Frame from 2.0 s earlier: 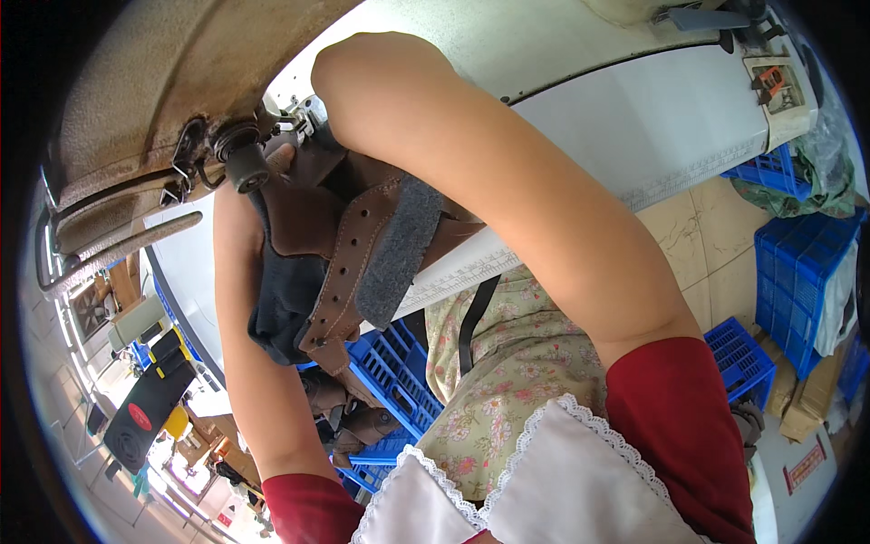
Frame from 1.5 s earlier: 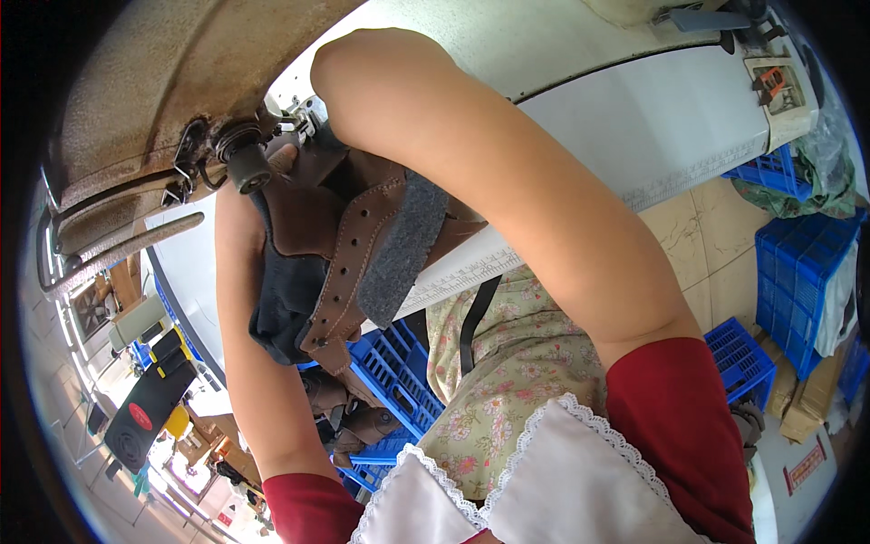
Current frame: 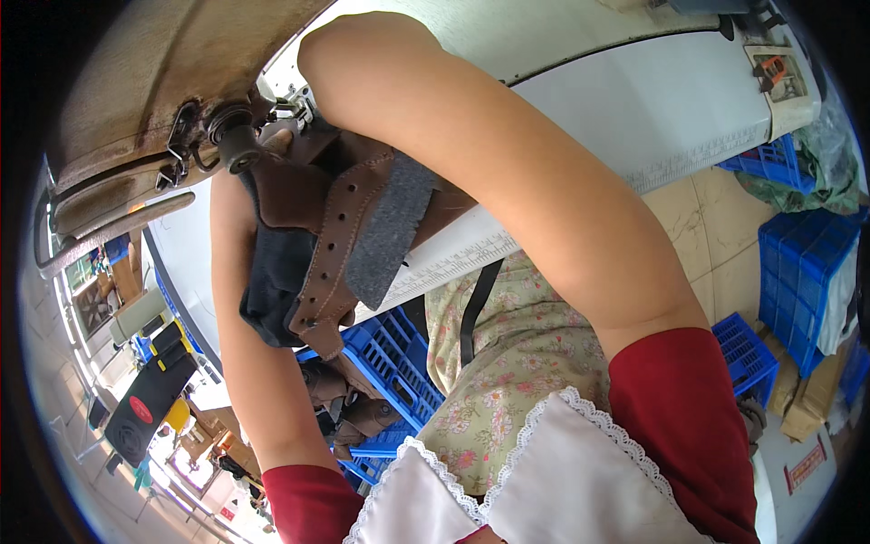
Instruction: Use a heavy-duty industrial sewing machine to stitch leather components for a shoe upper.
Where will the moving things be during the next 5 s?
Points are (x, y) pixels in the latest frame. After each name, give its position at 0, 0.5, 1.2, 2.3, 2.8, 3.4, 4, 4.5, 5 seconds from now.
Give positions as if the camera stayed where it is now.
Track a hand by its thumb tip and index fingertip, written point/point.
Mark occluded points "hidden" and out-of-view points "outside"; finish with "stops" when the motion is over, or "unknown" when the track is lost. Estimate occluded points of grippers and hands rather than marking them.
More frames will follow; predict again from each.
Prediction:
brown leather shoe upper with black tongue: (319, 224) (319, 223) (320, 224) (322, 222) (321, 224) (341, 210) (371, 208) (360, 214) (373, 202)
dark gray fabric strip: (394, 224) (394, 222) (396, 224) (397, 222) (398, 223) (415, 207) (446, 202) (442, 218) (470, 196)
left hand: (285, 148)/(283, 136) (276, 138)/(275, 141) (282, 141)/(286, 124) (286, 137)/(286, 130) (293, 136)/(287, 133) (281, 176)/(265, 169) (329, 193)/(291, 157) (323, 159)/(301, 143) (350, 185)/(324, 139)
right hand: (313, 91)/(311, 82) (314, 92)/(313, 84) (328, 90)/(329, 80) (347, 84)/(337, 85) (338, 87)/(337, 85) (348, 84)/(349, 82) (344, 101)/(366, 84) (325, 217)/(365, 97) (355, 125)/(377, 76)

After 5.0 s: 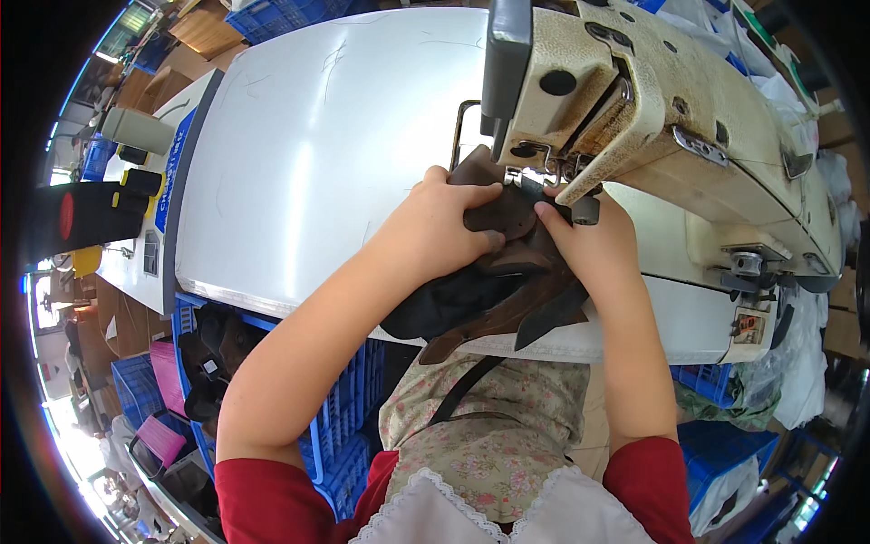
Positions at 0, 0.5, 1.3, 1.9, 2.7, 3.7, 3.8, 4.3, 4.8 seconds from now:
brown leather shoe upper with black tongue: (489, 265) (489, 260) (487, 265) (482, 254) (468, 239) (450, 213) (448, 213) (453, 213) (447, 204)
dark gray fabric strip: (557, 310) (559, 305) (564, 307) (558, 305) (537, 300) (540, 258) (548, 255) (511, 186) (522, 195)
left hand: (496, 244)/(489, 192) (490, 243)/(489, 196) (490, 238)/(488, 193) (486, 229)/(492, 179) (475, 210)/(489, 167) (453, 155)/(447, 145) (427, 160)/(429, 149) (551, 300)/(566, 260) (528, 235)/(522, 213)
right hand: (529, 211)/(555, 191) (551, 198)/(559, 188) (545, 202)/(543, 197) (544, 198)/(544, 195) (541, 199)/(545, 201) (557, 210)/(546, 191) (566, 223)/(549, 199) (555, 196)/(546, 178) (547, 215)/(541, 197)

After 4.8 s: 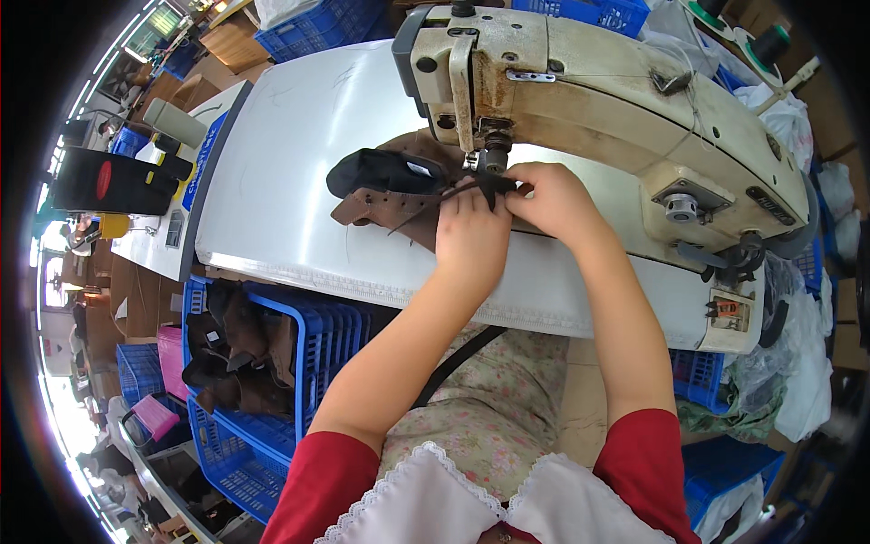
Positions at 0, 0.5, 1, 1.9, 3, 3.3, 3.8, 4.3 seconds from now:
brown leather shoe upper with black tongue: (424, 190) (415, 185) (410, 175) (411, 160) (413, 143) (414, 133) (416, 127) (418, 118)
dark gray fabric strip: (487, 184) (484, 204) (491, 228) (467, 219) (459, 211) (459, 201) (457, 202) (453, 192)
left hand: (493, 218)/(489, 200) (486, 228)/(486, 211) (475, 227)/(484, 211) (464, 220)/(477, 204) (446, 214)/(466, 203) (443, 203)/(464, 194) (437, 198)/(461, 191) (435, 187)/(460, 178)
right hand: (507, 199)/(505, 186) (508, 217)/(500, 197) (518, 218)/(501, 196) (508, 225)/(492, 196) (508, 220)/(491, 194) (503, 218)/(488, 190) (494, 219)/(482, 199) (479, 217)/(474, 191)

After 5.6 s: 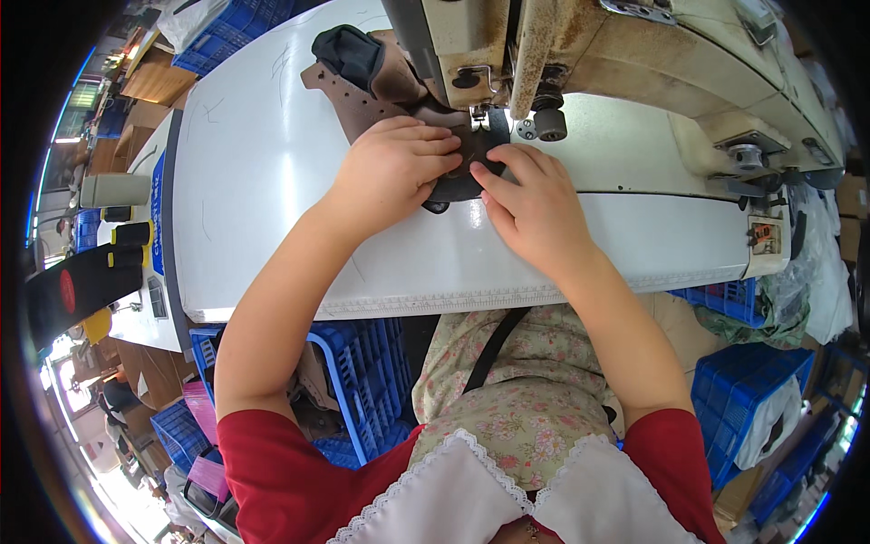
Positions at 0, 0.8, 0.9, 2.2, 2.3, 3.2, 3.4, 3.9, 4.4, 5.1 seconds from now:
brown leather shoe upper with black tongue: (401, 102) (387, 82) (387, 82) (367, 112) (367, 113) (362, 118) (357, 111) (369, 117) (366, 136) (371, 168)
dark gray fabric strip: (469, 182) (463, 166) (463, 165) (484, 142) (483, 143) (438, 166) (428, 160) (434, 173) (454, 172) (477, 173)
left hand: (428, 171)/(456, 157) (434, 156)/(455, 142) (434, 156)/(455, 142) (452, 156)/(463, 128) (454, 157)/(462, 129) (350, 199)/(384, 157) (368, 159)/(403, 118) (381, 177)/(410, 141) (400, 188)/(421, 152) (442, 199)/(445, 162)
right hand: (493, 197)/(481, 173) (497, 193)/(486, 165) (497, 194)/(487, 165) (490, 188)/(495, 157) (487, 190)/(489, 160) (467, 182)/(470, 155) (467, 180)/(466, 161) (471, 186)/(465, 163) (476, 184)/(476, 161) (493, 178)/(485, 155)

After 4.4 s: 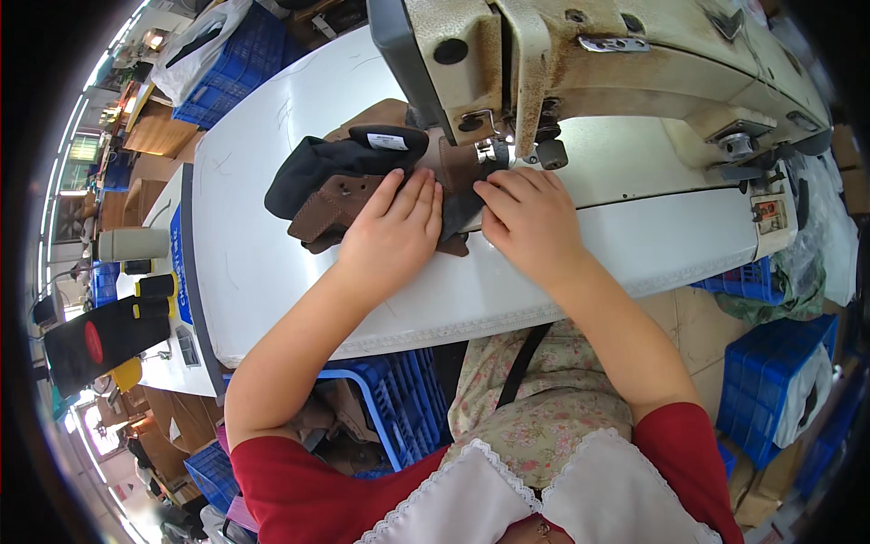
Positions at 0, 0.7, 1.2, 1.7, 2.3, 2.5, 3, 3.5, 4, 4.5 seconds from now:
brown leather shoe upper with black tongue: (378, 180) (387, 209) (381, 189) (358, 155) (364, 161) (373, 172) (388, 189) (400, 208) (409, 217) (423, 212)
dark gray fabric strip: (465, 204) (487, 202) (488, 190) (484, 180) (485, 182) (484, 183) (484, 190) (491, 179) (496, 177) (497, 174)
left hand: (417, 225)/(432, 188) (458, 231)/(456, 196) (442, 221)/(445, 194) (437, 202)/(430, 191) (429, 234)/(450, 180) (428, 230)/(445, 177) (435, 245)/(436, 199) (446, 256)/(445, 215) (464, 260)/(460, 221) (487, 252)/(478, 214)
right hand: (487, 212)/(484, 190) (503, 204)/(492, 184) (515, 204)/(502, 184) (496, 220)/(489, 204) (486, 239)/(469, 230) (486, 243)/(468, 236) (504, 241)/(489, 225) (488, 213)/(488, 197) (498, 207)/(497, 195) (512, 194)/(509, 180)

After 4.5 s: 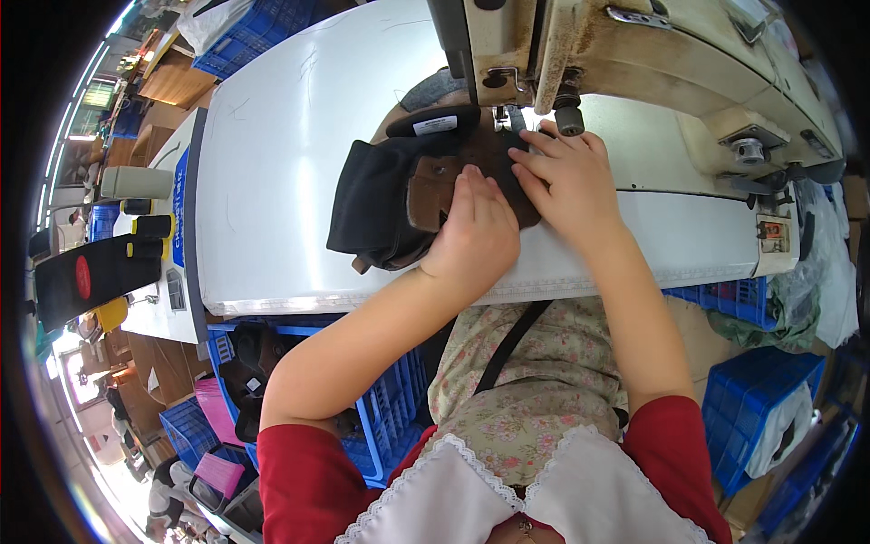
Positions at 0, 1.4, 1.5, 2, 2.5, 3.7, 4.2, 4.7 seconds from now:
brown leather shoe upper with black tongue: (430, 174) (440, 170) (437, 168) (432, 144) (431, 150) (416, 135) (411, 116) (409, 98)
dark gray fabric strip: (508, 147) (516, 145) (516, 143) (518, 135) (519, 137) (514, 134) (513, 129) (513, 125)
left hand: (489, 221)/(484, 183) (500, 208)/(495, 173) (498, 205)/(493, 170) (494, 184)/(491, 147) (497, 179)/(490, 173) (486, 178)/(488, 148) (478, 162)/(485, 137) (463, 157)/(477, 130)
right hand: (520, 168)/(519, 155) (535, 163)/(527, 142) (533, 160)/(525, 140) (534, 141)/(525, 123) (553, 143)/(519, 134) (543, 135)/(510, 125) (538, 135)/(512, 125) (547, 139)/(516, 127)

